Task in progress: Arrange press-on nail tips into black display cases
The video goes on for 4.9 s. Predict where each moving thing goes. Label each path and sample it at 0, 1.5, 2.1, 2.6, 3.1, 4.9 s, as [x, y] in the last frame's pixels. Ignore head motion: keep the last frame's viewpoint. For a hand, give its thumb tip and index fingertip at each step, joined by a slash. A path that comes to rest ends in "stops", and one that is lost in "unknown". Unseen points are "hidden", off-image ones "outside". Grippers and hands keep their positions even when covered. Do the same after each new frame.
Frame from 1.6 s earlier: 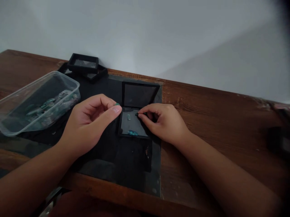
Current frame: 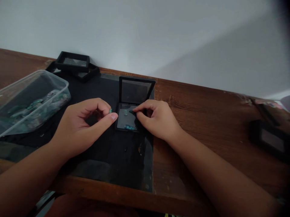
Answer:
glossy emerald nail tip: [111, 112] [103, 119] [115, 129] [134, 108] [136, 113] [132, 114]
left hand: [113, 114]/[106, 121] [112, 120]/[97, 133] [129, 138]/[109, 143] [122, 125]/[118, 130] [128, 128]/[132, 126] [121, 122]/[125, 123]
right hand: [138, 112]/[131, 112] [118, 142]/[122, 116] [117, 138]/[111, 125] [139, 113]/[134, 101] [138, 116]/[136, 105] [128, 131]/[135, 139]

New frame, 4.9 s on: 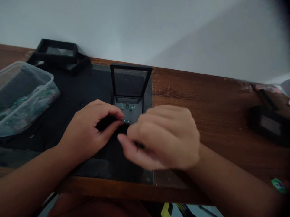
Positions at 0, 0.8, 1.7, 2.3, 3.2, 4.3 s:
teal jeweled nail tip: [126, 121] [129, 111] [132, 109] [134, 108] stops
left hand: [117, 117]/[121, 118] [113, 110]/[112, 110] [114, 114]/[117, 111] [116, 116]/[121, 108] [118, 116]/[121, 106] [110, 114]/[116, 105]
right hand: [124, 126]/[132, 134] [134, 109]/[133, 115] [135, 115]/[132, 118] [133, 114]/[133, 108] [133, 117]/[134, 106] [133, 118]/[132, 102]

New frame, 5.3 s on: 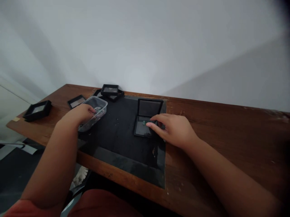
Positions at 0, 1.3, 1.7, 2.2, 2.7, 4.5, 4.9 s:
small silvery nail tip: hidden [144, 117] [146, 122] [156, 122] [156, 124] stops
left hand: [98, 110]/[96, 108] [147, 121]/[143, 126] [149, 125]/[146, 129] [140, 120]/[136, 122] [142, 125]/[137, 124] [103, 115]/[99, 107] [103, 113]/[102, 113]
right hand: [147, 123]/[151, 122] [145, 127]/[145, 117] [145, 127]/[143, 122] [152, 125]/[154, 122] [154, 130]/[153, 123] [160, 112]/[160, 111] [158, 113]/[158, 116]

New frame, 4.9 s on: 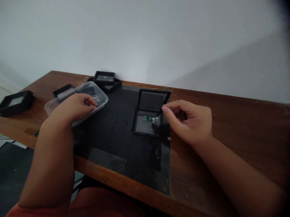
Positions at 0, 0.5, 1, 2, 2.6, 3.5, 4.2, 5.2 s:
left hand: [96, 107]/[95, 107] [100, 90]/[98, 89] [142, 122]/[140, 124] [141, 125]/[140, 129] [141, 126]/[140, 131] [140, 124]/[140, 128] [141, 125]/[138, 126] [126, 107]/[123, 108]
right hand: [163, 108]/[163, 111] [165, 107]/[163, 110] [143, 135]/[145, 121] [146, 129]/[144, 128] [146, 129]/[142, 129] [145, 129]/[144, 123] [152, 119]/[157, 117] [152, 117]/[150, 116]

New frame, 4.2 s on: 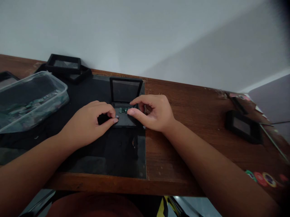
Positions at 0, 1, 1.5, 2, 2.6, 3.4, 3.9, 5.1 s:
clear glitter nail tip: hidden hidden hidden hidden [120, 111] [123, 111] [126, 111] [126, 115]
translucent gray nail tip: hidden hidden hidden hidden [117, 111] [117, 111] [112, 108] [113, 111]
left hand: [115, 118]/[113, 120] [94, 100]/[91, 101] [52, 104]/[43, 104] unknown
right hand: [124, 110]/[131, 108] [125, 108]/[124, 108] [126, 109]/[123, 107] [128, 108]/[121, 105] [120, 117]/[119, 110] [125, 111]/[122, 115] [128, 111]/[126, 115] [129, 113]/[126, 112]

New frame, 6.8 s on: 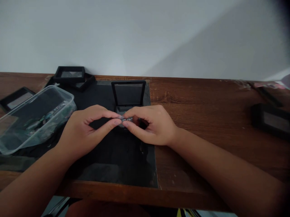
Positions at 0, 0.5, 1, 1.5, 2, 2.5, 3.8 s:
translucent gray nail tip: [123, 119] [121, 122] [120, 125] [116, 125] [115, 113] [115, 113] [108, 112]
silver rhinestone nail tip: [129, 119] [127, 121] [124, 123] [121, 126] [134, 115] [139, 121] [131, 122]
left hand: [117, 120]/[121, 119] [121, 124]/[121, 126] [124, 131]/[119, 129] [122, 133]/[113, 130] [118, 118]/[116, 121] [117, 117]/[116, 120] [111, 113]/[108, 124]
right hand: [124, 123]/[123, 121] [123, 124]/[122, 123] [122, 127]/[119, 122] [119, 129]/[123, 126] [131, 113]/[142, 116] [140, 121]/[143, 122] [136, 124]/[130, 122]

